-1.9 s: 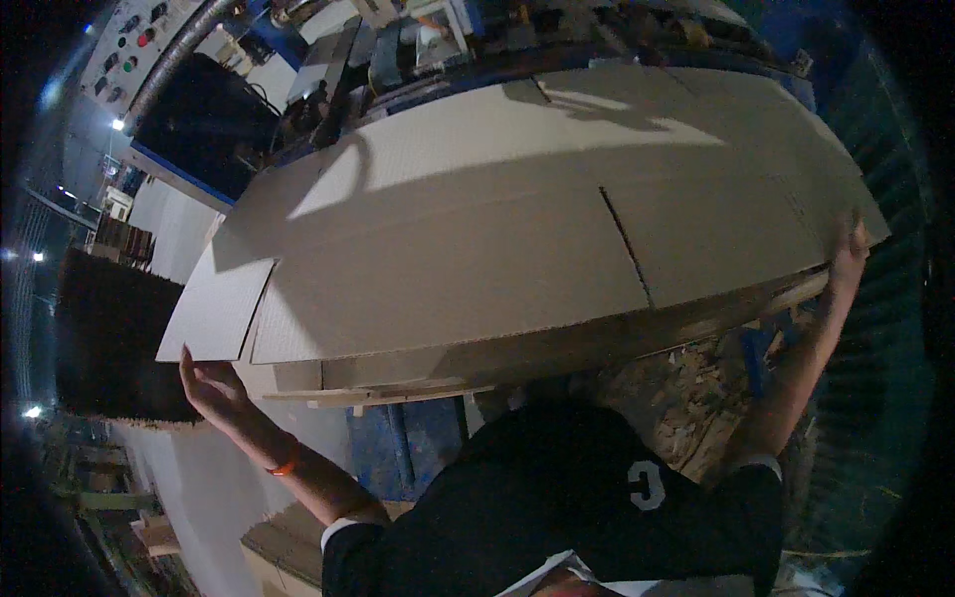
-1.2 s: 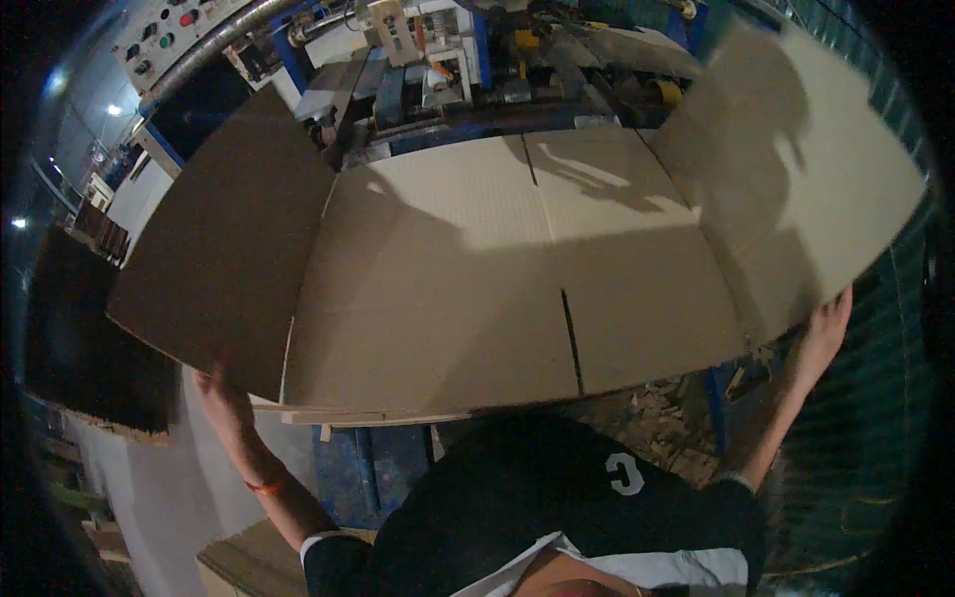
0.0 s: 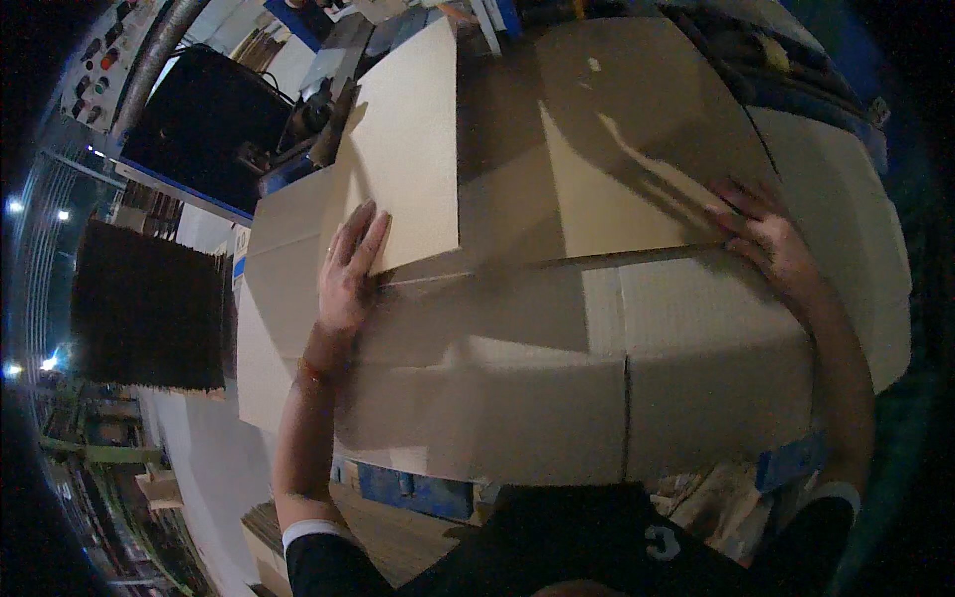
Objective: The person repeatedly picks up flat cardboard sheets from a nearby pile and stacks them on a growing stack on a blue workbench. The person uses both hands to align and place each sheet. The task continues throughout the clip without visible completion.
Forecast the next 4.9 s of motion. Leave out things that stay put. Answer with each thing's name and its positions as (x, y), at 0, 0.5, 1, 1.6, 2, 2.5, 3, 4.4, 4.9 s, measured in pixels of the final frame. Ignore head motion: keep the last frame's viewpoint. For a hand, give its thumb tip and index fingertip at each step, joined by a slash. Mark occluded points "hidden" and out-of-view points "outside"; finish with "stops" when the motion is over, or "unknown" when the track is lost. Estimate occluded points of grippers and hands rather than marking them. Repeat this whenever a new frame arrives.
brown slotted cardboard sheet: (530, 157) (492, 45) hidden hidden hidden hidden hidden hidden hidden
brown slotted cardboard sheet: (545, 328) (545, 328) (545, 328) (545, 328) (545, 328) (545, 328) (545, 328) (562, 324) (539, 194)
left hand: (378, 268)/(384, 216) (324, 300)/(293, 256) (271, 325)/(254, 311) (306, 287)/(292, 282) (332, 319)/(322, 314) (284, 425)/(279, 414) (302, 389)/(281, 400) (389, 432)/(414, 412) (375, 320)/(365, 271)
right hand: (731, 251)/(714, 214) (682, 212)/(658, 170) (426, 430)/(408, 368) (425, 438)/(449, 370) (415, 445)/(438, 373) (437, 428)/(439, 373) (825, 381)/(850, 377) (697, 494)/(692, 477) (731, 326)/(736, 275)

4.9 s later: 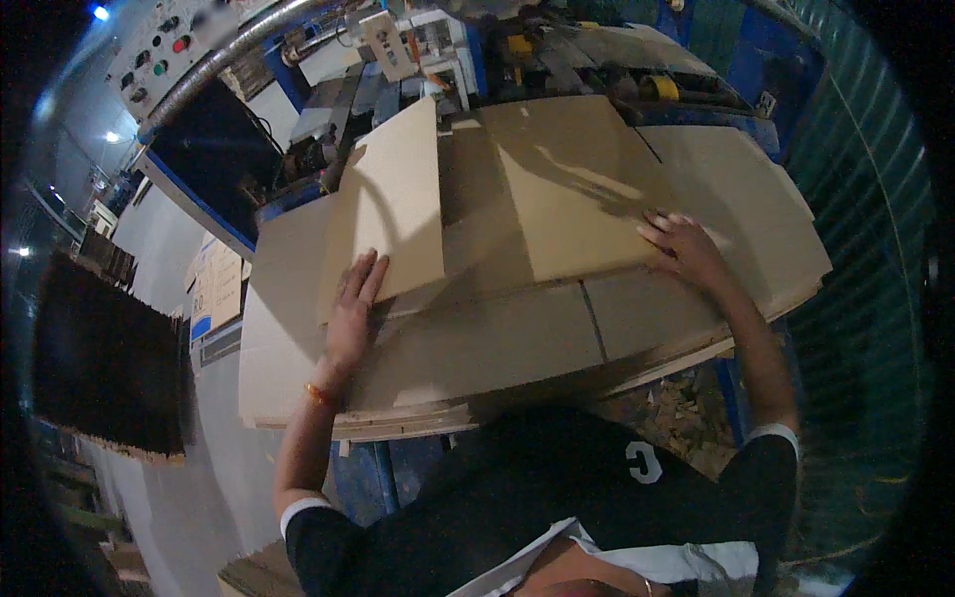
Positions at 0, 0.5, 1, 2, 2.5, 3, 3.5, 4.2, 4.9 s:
brown slotted cardboard sheet: (500, 201) (487, 118) hidden hidden hidden hidden hidden hidden hidden
brown slotted cardboard sheet: (507, 321) (507, 321) (497, 260) (522, 276) (518, 238) (529, 252) (525, 229) (516, 240) (540, 265)
left hand: (384, 302)/(383, 252) (368, 221)/(347, 185) (274, 377)/(252, 402) (374, 395)/(368, 365) (395, 360)/(408, 320) (424, 414)/(423, 395) (425, 260)/(430, 245) (443, 282)/(437, 273) (487, 274)/(472, 272)
right hand: (655, 265)/(647, 230) (609, 197)/(612, 179) (773, 275)/(793, 270) (670, 372)/(664, 358) (642, 333)/(630, 304) (664, 226)/(675, 203) (652, 167)/(652, 182) (640, 180)/(644, 190) (665, 211)/(660, 227)

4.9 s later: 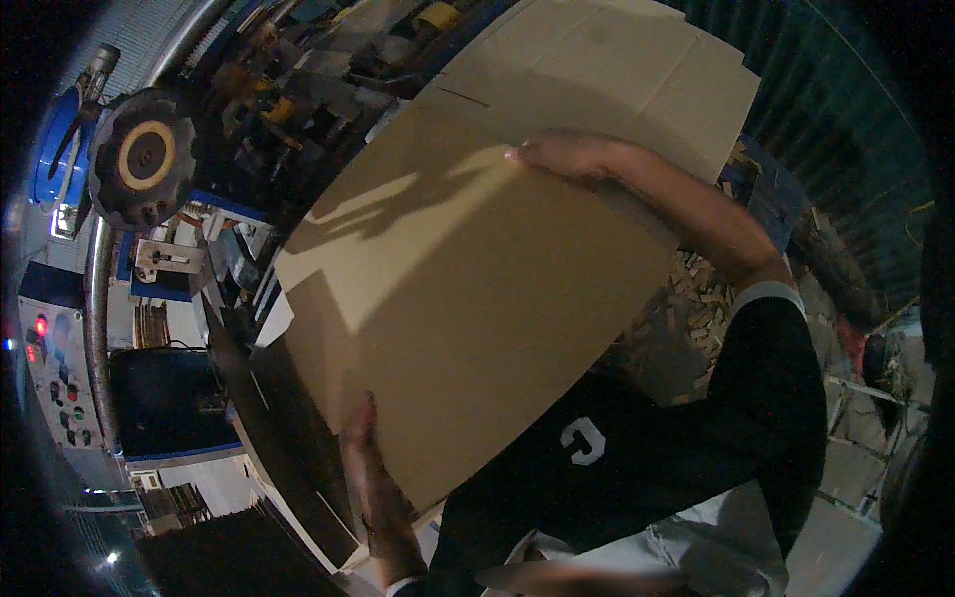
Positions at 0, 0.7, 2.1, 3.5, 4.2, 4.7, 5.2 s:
brown slotted cardboard sheet: (425, 321) (412, 325) (284, 246) hidden hidden hidden hidden
brown slotted cardboard sheet: hidden hidden (405, 317) (423, 337) (351, 279) (310, 228) hidden
brown slotted cardboard sheet: hidden hidden hidden hidden (440, 378) (440, 378) (432, 296)
left hand: (369, 399)/(372, 384) outside (298, 345)/(257, 331) (390, 516)/(368, 502) (345, 436)/(311, 411) (287, 361)/(258, 350) (334, 529)/(325, 545)
right hand: (507, 155)/(522, 167) (549, 146)/(553, 123) (434, 185)/(413, 151) (634, 333)/(613, 338) (521, 251)/(482, 207) (433, 192)/(416, 165) (666, 118)/(700, 98)

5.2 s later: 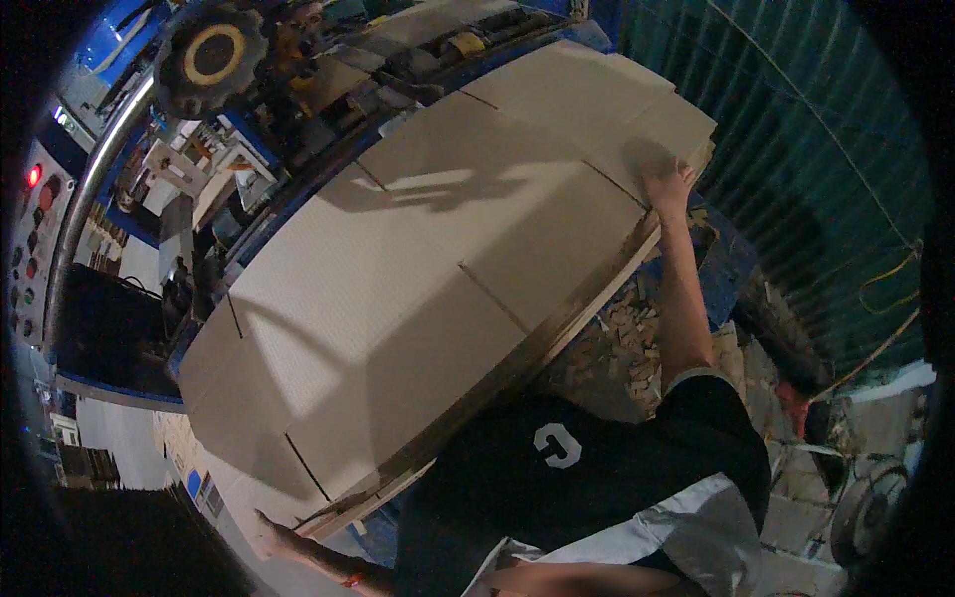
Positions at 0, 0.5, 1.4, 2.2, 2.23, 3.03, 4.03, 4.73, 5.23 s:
brown slotted cardboard sheet: (410, 276) (364, 302) (374, 310) (315, 221) (313, 220) hidden hidden hidden hidden
brown slotted cardboard sheet: hidden hidden hidden (392, 306) (392, 306) (370, 309) (367, 320) (302, 237) (212, 200)
left hand: (257, 511)/(243, 529) (238, 532)/(240, 545) (350, 464)/(347, 428) (284, 321)/(265, 292) (280, 315)/(259, 285) (282, 500)/(269, 531) (349, 471)/(343, 435) (278, 330)/(255, 296) (243, 497)/(226, 525)
right hand: (641, 169)/(674, 157) (693, 81)/(691, 68) (574, 319)/(547, 314) (461, 196)/(439, 166) (455, 190)/(435, 160) (652, 166)/(664, 150) (615, 284)/(595, 277) (473, 187)/(455, 168) (631, 155)/(652, 128)

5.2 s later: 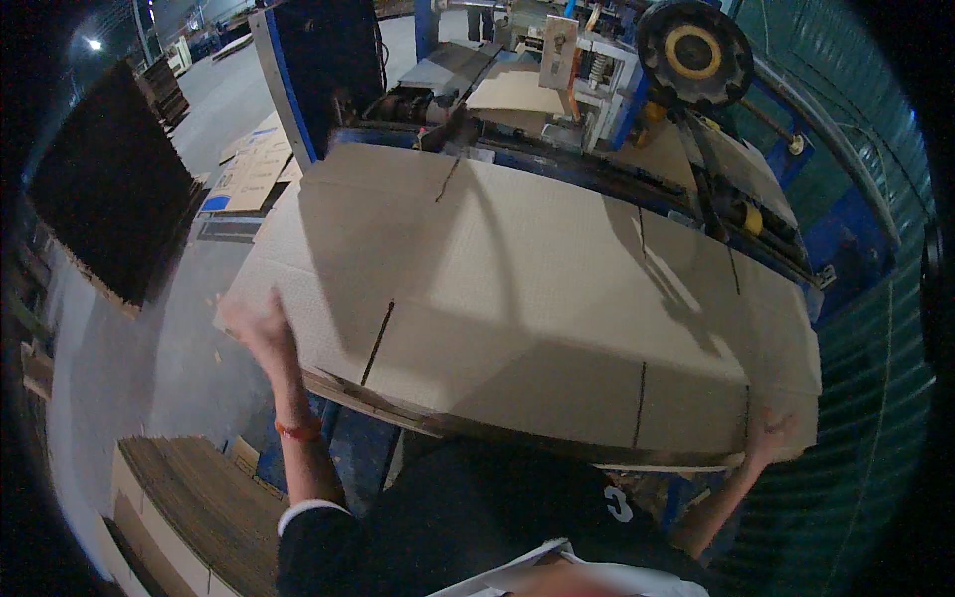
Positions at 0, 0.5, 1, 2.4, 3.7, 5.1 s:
brown slotted cardboard sheet: (545, 298) (544, 305) (575, 341) (568, 162) hidden hidden
brown slotted cardboard sheet: hidden hidden hidden (526, 305) (561, 317) (572, 209)
left hand: (284, 282)/(238, 277) (234, 276)/(208, 267) (308, 335)/(307, 311) (490, 212)/(467, 159) (256, 277)/(256, 268) (487, 220)/(502, 188)
right hand: (759, 405)/(784, 403) (794, 421)/(805, 419) (722, 489)/(739, 476) (684, 300)/(685, 276) (811, 454)/(822, 442) (677, 307)/(685, 281)

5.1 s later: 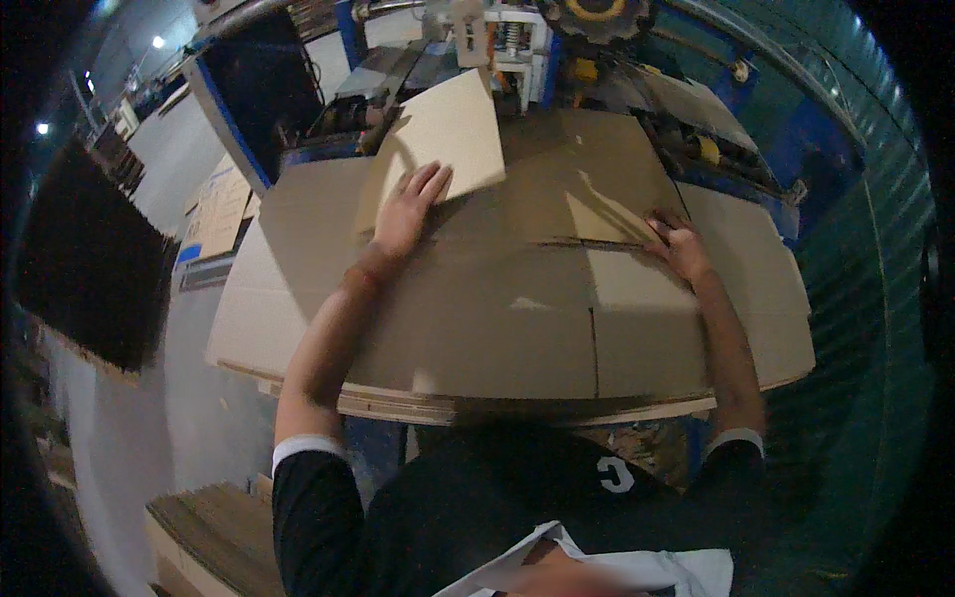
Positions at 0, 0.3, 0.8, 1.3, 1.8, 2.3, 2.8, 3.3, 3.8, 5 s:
brown slotted cardboard sheet: (522, 176) (526, 126) hidden hidden hidden hidden hidden hidden hidden hidden
brown slotted cardboard sheet: (515, 291) (515, 291) (490, 280) (468, 260) (534, 287) (541, 266) (528, 260) (529, 262) (528, 220) hidden
brown slotted cardboard sheet: hidden hidden hidden hidden hidden hidden hidden hidden (516, 364) (579, 272)
left hand: (438, 203)/(445, 169) (440, 200)/(426, 152) (285, 328)/(246, 350) (253, 290)/(240, 268) (383, 380)/(408, 346) (378, 365)/(404, 327) (343, 224)/(334, 221) (369, 234)/(356, 207) (397, 312)/(400, 247) (195, 291)/(164, 282)
right hand: (647, 249)/(651, 221) (635, 234)/(637, 208) (775, 334)/(780, 330) (819, 320)/(810, 312) (655, 420)/(652, 398) (679, 339)/(685, 310) (689, 232)/(688, 229) (687, 247)/(698, 221) (665, 343)/(675, 289) (762, 336)/(778, 339)

